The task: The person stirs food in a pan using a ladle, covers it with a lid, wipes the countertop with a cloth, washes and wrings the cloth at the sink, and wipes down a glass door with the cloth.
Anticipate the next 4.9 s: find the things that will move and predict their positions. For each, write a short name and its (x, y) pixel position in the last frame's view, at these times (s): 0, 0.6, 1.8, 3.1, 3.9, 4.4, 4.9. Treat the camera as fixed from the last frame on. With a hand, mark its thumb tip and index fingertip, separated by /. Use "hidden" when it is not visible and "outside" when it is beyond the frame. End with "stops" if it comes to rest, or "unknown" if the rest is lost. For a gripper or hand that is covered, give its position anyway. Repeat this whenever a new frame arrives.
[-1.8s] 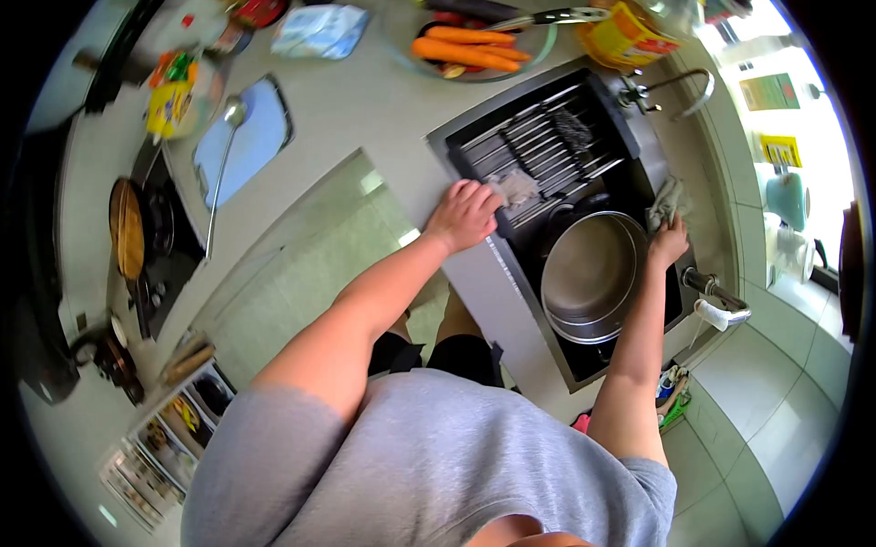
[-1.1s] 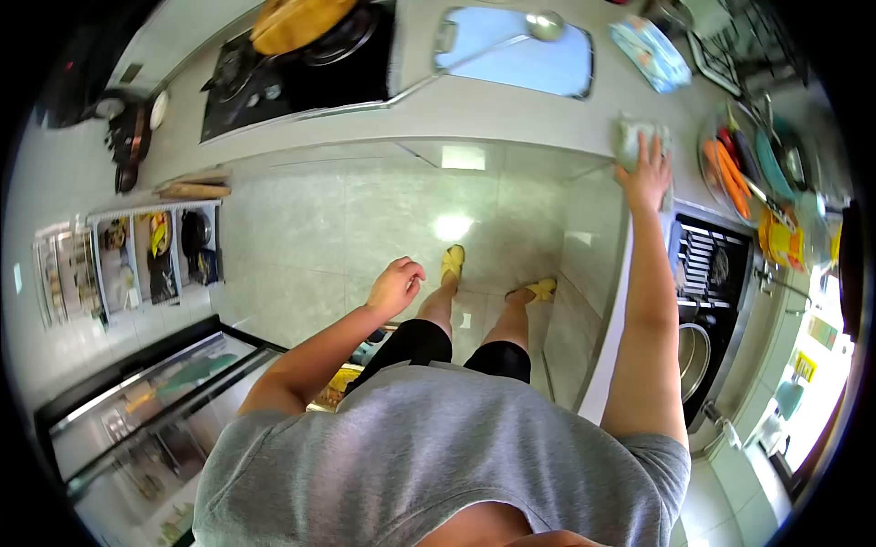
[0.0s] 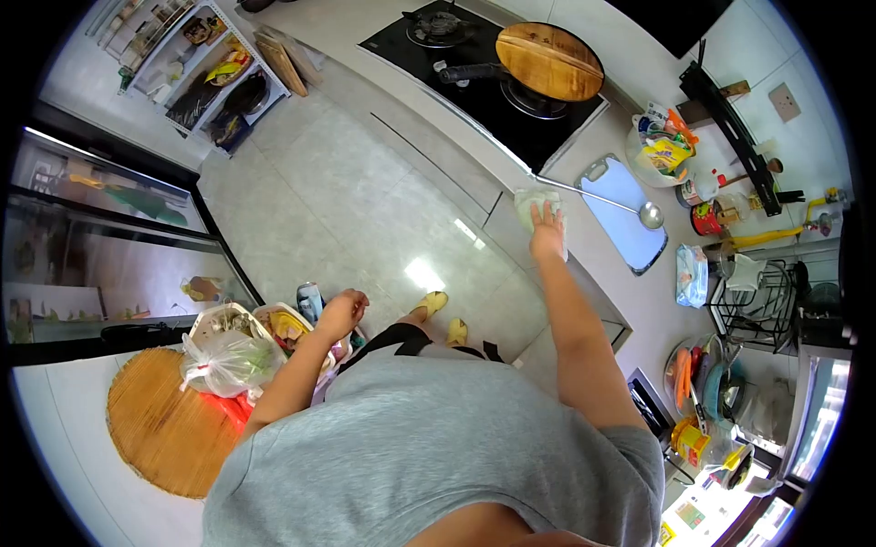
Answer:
pale green cloth: (539, 211) (544, 209) (388, 81) (307, 35) (265, 18) (271, 17) (314, 27)
left hand: (363, 307)/(365, 304) (353, 312)/(355, 307) (261, 216)/(263, 213) (205, 110)/(208, 109) (203, 77)/(206, 77) (212, 62)/(214, 62) (268, 17)/(272, 12)
right hand: (540, 238)/(537, 205) (539, 235)/(540, 203) (398, 105)/(387, 79) (312, 50)/(302, 35) (268, 26)/(261, 20) (270, 27)/(269, 16) (302, 33)/(318, 28)

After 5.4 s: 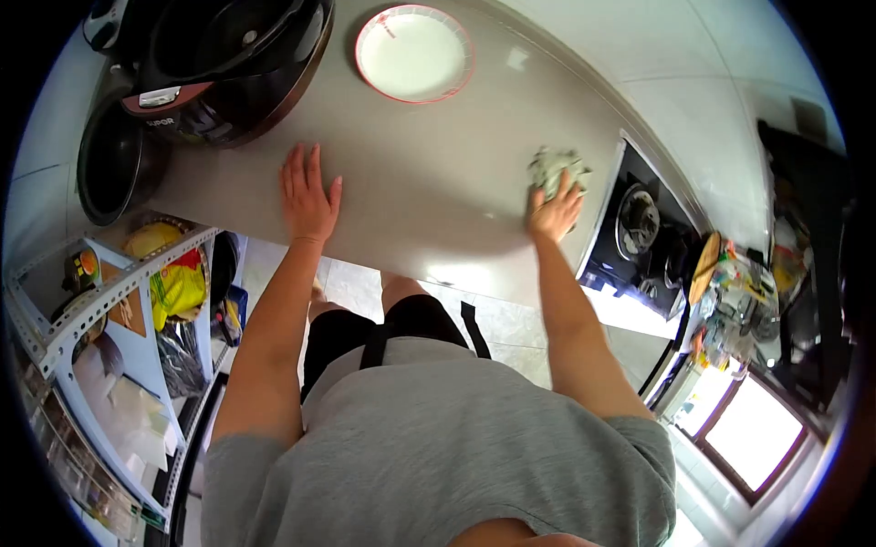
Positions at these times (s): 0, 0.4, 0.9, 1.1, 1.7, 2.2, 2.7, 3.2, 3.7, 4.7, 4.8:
pale green cloth: (557, 175) (532, 71) (451, 240) (539, 186) (580, 189) (391, 203) (548, 294) (511, 301) (595, 325) (444, 434) (420, 481)
left hand: (339, 176)/(317, 145) (341, 178)/(325, 147) (342, 178)/(326, 147) (341, 178)/(327, 146) (341, 180)/(328, 149) (337, 179)/(325, 150) (339, 183)/(330, 155) (480, 293)/(493, 272) (538, 310)/(555, 301) (533, 306)/(550, 302) (530, 314)/(548, 311)
right hand: (537, 188)/(567, 171) (511, 78)/(537, 64) (436, 271)/(451, 234) (517, 205)/(542, 180) (567, 196)/(588, 181) (365, 227)/(387, 196) (526, 299)/(550, 288) (486, 290)/(522, 306) (584, 310)/(602, 327) (446, 444)/(448, 432) (417, 490)/(424, 480)

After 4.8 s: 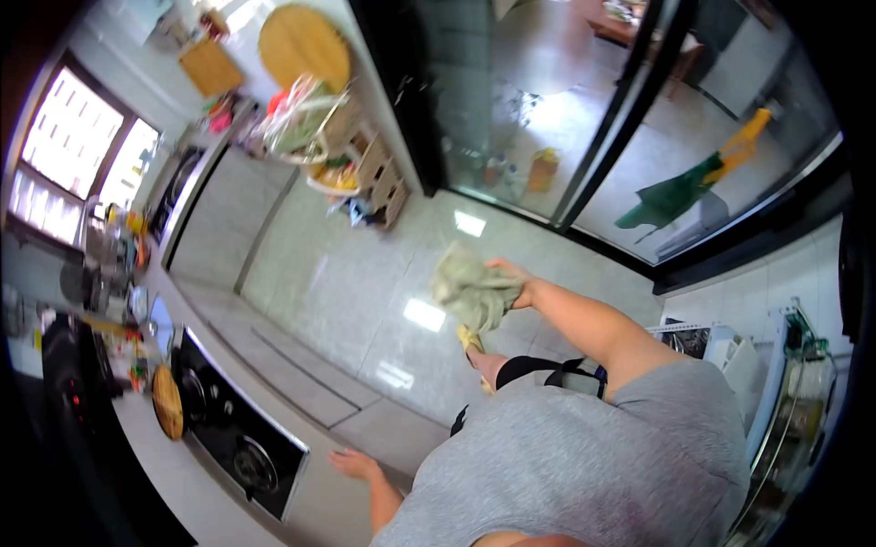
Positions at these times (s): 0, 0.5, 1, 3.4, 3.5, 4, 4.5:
pale green cloth: (474, 289) (619, 170) hidden hidden hidden outside outside
left hand: (346, 449)/(330, 449) (420, 311)/(418, 301) (472, 151)/(471, 139) unknown
right hand: (482, 270)/(467, 284) (644, 156)/(624, 144) unknown

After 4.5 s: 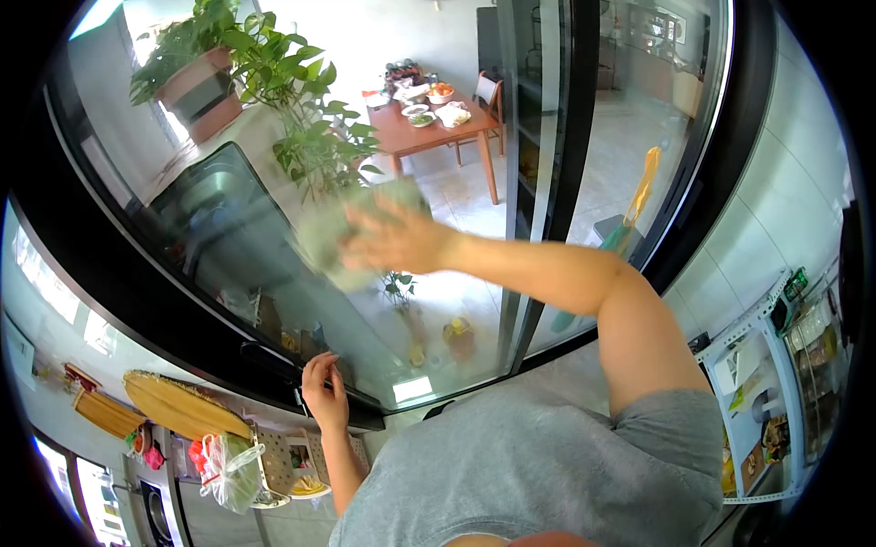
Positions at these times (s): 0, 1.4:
pale green cloth: (359, 232) (535, 59)
left hand: (328, 368)/(332, 360) (340, 392)/(343, 384)
right hand: (380, 246)/(345, 243) (485, 49)/(506, 3)

